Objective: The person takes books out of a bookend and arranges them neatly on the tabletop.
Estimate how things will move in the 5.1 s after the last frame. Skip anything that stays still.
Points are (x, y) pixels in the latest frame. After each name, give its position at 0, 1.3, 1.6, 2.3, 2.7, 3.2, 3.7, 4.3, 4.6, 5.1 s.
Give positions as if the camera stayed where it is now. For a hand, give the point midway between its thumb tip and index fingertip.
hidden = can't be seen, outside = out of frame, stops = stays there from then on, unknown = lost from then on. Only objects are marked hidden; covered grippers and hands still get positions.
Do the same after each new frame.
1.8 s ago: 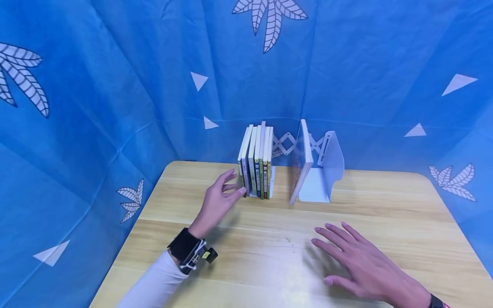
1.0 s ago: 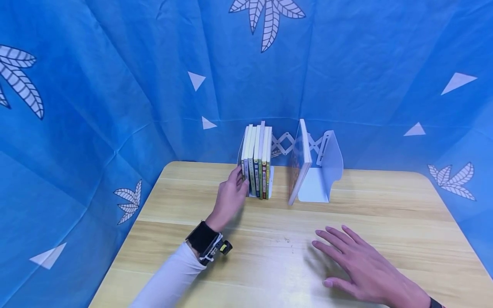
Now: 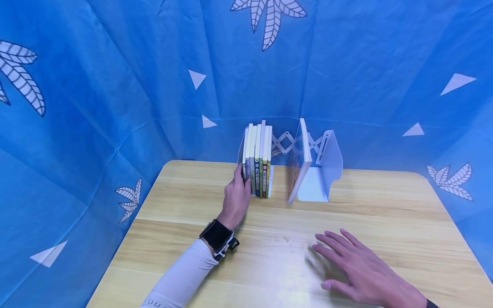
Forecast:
red Sherlock Holmes book: (245, 160) (225, 189) (232, 199) (274, 234) (284, 243) (289, 244) (282, 240) (278, 236) (276, 236) (271, 236)
left hand: (240, 171) (206, 195) (208, 204) (248, 228) (255, 236) (258, 235) (253, 227) (237, 186) (232, 171) (233, 160)
right hand: (311, 265) (314, 261) (313, 257) (306, 243) (306, 250) (309, 251) (305, 247) (297, 239) (293, 238) (287, 237)

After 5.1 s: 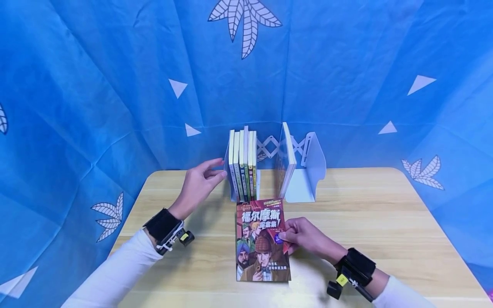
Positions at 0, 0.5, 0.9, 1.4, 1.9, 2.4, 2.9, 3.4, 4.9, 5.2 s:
red Sherlock Holmes book: (261, 240) (257, 242) (253, 241) (252, 242) (253, 243) (251, 248) stops
Bambi book with red deer cover: (232, 164) (232, 164) (232, 164) (232, 163) (234, 163) (235, 162) (234, 164) (232, 169) (244, 229) (258, 237)
left hand: (219, 167) (224, 165) (228, 164) (229, 161) (229, 163) (229, 162) (225, 164) (218, 167) (216, 212) (231, 217)
right hand: (277, 239) (272, 240) (267, 240) (268, 244) (271, 246) (276, 246) (282, 247) (285, 244) (299, 223) (292, 226)

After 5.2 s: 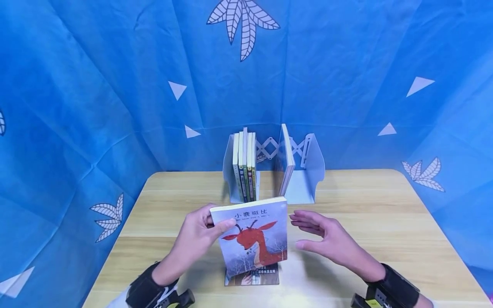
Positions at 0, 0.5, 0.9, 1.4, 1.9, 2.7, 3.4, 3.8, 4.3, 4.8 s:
Bambi book with red deer cover: (252, 236) (266, 244) (270, 242) (282, 239) (300, 235) (307, 236) (307, 242) (306, 245) stops
left hand: (229, 217) (244, 223) (248, 220) (250, 209) (236, 188) (225, 171) (229, 166) stops
right hand: (290, 227) (284, 238) (286, 240) (298, 235) (312, 229) (317, 229) (316, 236) (313, 238) (313, 242) (317, 243)

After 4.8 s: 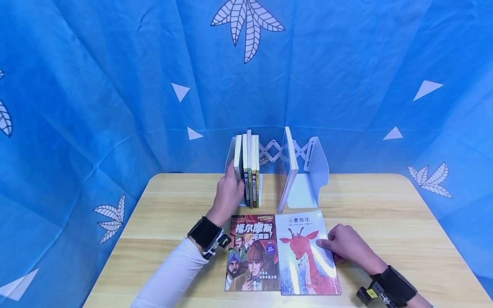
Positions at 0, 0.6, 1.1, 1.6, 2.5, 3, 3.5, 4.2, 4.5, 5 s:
pale green illustrated book: (238, 169) (238, 169) (239, 170) (237, 173) (229, 191) (237, 207) (262, 228) (286, 247) (289, 251) (295, 249)
left hand: (233, 169) (234, 175) (235, 177) (231, 179) (218, 193) (224, 210) (248, 227) (267, 249) (271, 248) (271, 246)
right hand: (321, 248) (322, 250) (322, 245) (322, 231) (317, 227) (312, 227) (306, 229) (294, 249) (297, 253) (305, 250)

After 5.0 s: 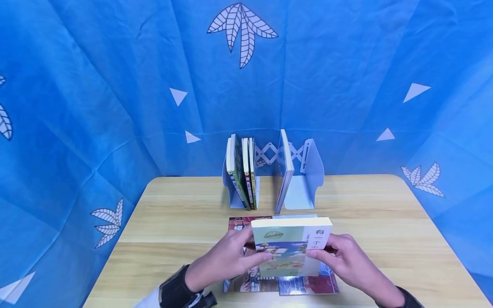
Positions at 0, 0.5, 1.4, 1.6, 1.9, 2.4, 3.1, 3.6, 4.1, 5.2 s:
pale green illustrated book: (290, 247) (317, 226) (359, 195) (365, 189) (366, 182) (354, 179) (343, 184) (338, 191) (335, 194) (336, 197)
left hand: (267, 245) (252, 224) (222, 192) (222, 189) (225, 187) (228, 185) (233, 186) (234, 184) (234, 180) (229, 190)
right hand: (301, 248) (326, 227) (373, 193) (378, 185) (379, 174) (364, 170) (350, 175) (343, 181) (340, 190) (348, 203)

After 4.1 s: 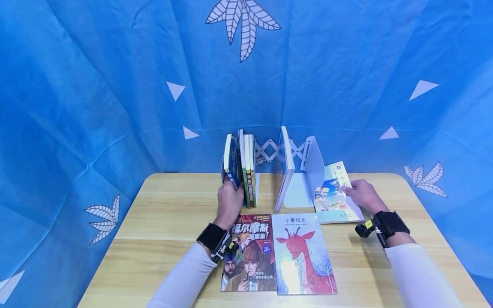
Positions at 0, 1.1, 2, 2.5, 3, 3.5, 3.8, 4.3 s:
blue Wimpy Kid book: (233, 169) (227, 174) (216, 182) (217, 197) (247, 215) (269, 230) (278, 235) (284, 238)
left hand: (233, 178) (227, 188) (208, 197) (207, 212) (236, 226) (256, 236) (263, 237) (271, 240)
right hand: (340, 189) (348, 202) (340, 197) (331, 201) (310, 214) (296, 229) (296, 237) (302, 236)

